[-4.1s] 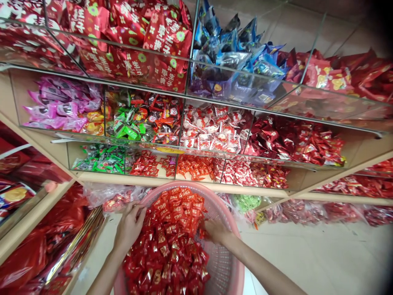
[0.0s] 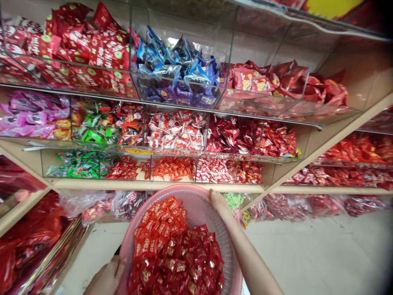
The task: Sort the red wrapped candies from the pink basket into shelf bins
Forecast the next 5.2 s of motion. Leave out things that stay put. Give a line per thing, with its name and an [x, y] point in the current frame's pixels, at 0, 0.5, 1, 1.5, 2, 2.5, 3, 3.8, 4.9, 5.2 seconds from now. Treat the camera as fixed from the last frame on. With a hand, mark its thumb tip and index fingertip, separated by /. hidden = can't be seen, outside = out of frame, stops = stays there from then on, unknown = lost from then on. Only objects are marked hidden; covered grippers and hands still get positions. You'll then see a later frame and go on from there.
pink plastic basket: [178, 254] [180, 251] [160, 253] [155, 255] [157, 254] [159, 252] [160, 252] [159, 253] [162, 251] [165, 252]
handful of dark red candies: hidden hidden [188, 230] [185, 231] [189, 235] [189, 234] [186, 235] [172, 276] [190, 238] [189, 241]
right hand: [206, 198]/[209, 195] [197, 192]/[202, 191] [180, 189]/[187, 185] [174, 189]/[182, 184] [177, 190]/[185, 184] [180, 190]/[187, 184] [180, 189]/[187, 184] [178, 188]/[186, 184] [180, 188]/[188, 184] [185, 188]/[192, 185]

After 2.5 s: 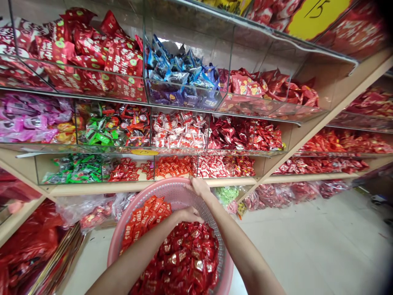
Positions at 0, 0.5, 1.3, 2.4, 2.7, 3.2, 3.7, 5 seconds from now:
pink plastic basket: [170, 246] [171, 246] [171, 247] [173, 245] [176, 245] [178, 233] [182, 208] [189, 219]
handful of dark red candies: [195, 227] [194, 228] [188, 263] [197, 230] [198, 232] [194, 237] [211, 221] hidden
left hand: [203, 223]/[199, 223] [203, 223]/[198, 224] [193, 282]/[200, 259] [204, 228]/[197, 229] [201, 234]/[198, 234] [197, 244]/[202, 238] [216, 214]/[211, 216] [179, 179]/[178, 177]
right hand: [184, 186]/[190, 181] [184, 186]/[189, 181] [183, 185]/[189, 181] [184, 185]/[191, 181] [188, 185]/[195, 181] [191, 184]/[197, 182] [194, 180]/[198, 180] [211, 167]/[211, 170]

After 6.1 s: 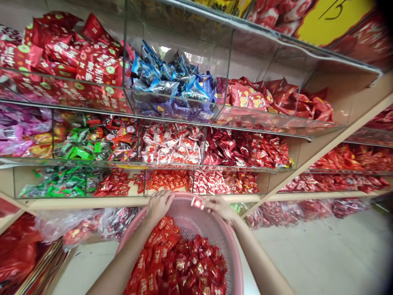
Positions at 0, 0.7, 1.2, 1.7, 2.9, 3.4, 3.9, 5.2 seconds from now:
pink plastic basket: [178, 258] [178, 254] [179, 253] [179, 256] [175, 261] [174, 275] [174, 258] [178, 257]
red and white wrapped candy: [198, 202] [180, 218] [178, 226] stops
left hand: [173, 196]/[173, 193] [173, 196]/[172, 193] [173, 196]/[173, 192] [173, 196]/[172, 192] [117, 266]/[131, 258] [121, 280]/[134, 267] [126, 226]/[129, 222] [158, 202]/[153, 213]
right hand: [203, 203]/[203, 207] [188, 213]/[188, 214] unknown

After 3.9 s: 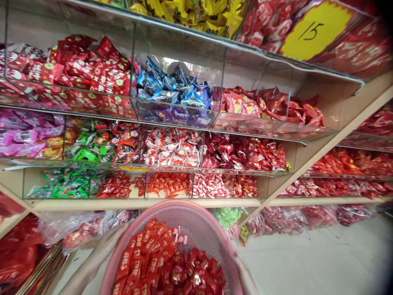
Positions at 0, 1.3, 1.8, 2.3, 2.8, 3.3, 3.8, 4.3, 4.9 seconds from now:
red and white wrapped candy: hidden [216, 190] [184, 230] [183, 229] [183, 229] [183, 229] [183, 229] [183, 229] hidden
red and white wrapped candy: hidden hidden hidden hidden hidden hidden [212, 188] [199, 205] [178, 224]
left hand: [126, 227]/[129, 224] [158, 205]/[152, 216] stops
right hand: [233, 253]/[227, 247] [218, 192]/[217, 190] [184, 228]/[187, 229] [186, 229]/[185, 227] [212, 184]/[214, 186] [208, 185]/[215, 187] [208, 186]/[212, 189] [199, 210]/[204, 210] [180, 229]/[179, 221]

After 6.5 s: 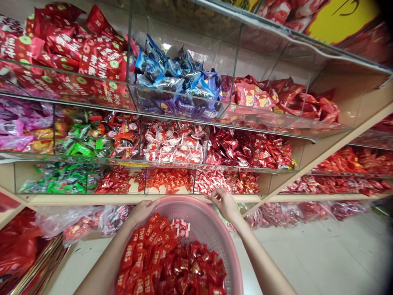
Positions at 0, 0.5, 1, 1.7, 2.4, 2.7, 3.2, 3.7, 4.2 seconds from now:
red and white wrapped candy: [210, 196] [186, 222] [185, 223] [185, 223] [185, 223] hidden hidden hidden hidden
red and white wrapped candy: hidden hidden hidden hidden [210, 178] [195, 202] [181, 223] stops
right hand: [210, 195]/[213, 200] [191, 221]/[192, 225] unknown

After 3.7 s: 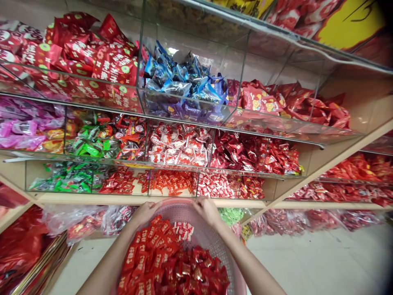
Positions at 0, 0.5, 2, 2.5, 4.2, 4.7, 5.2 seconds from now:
red and white wrapped candy: hidden [206, 181] hidden [181, 224] hidden hidden hidden
red and white wrapped candy: hidden hidden hidden [205, 188] [189, 225] stops
right hand: [193, 202]/[196, 209] [205, 181]/[205, 186] unknown

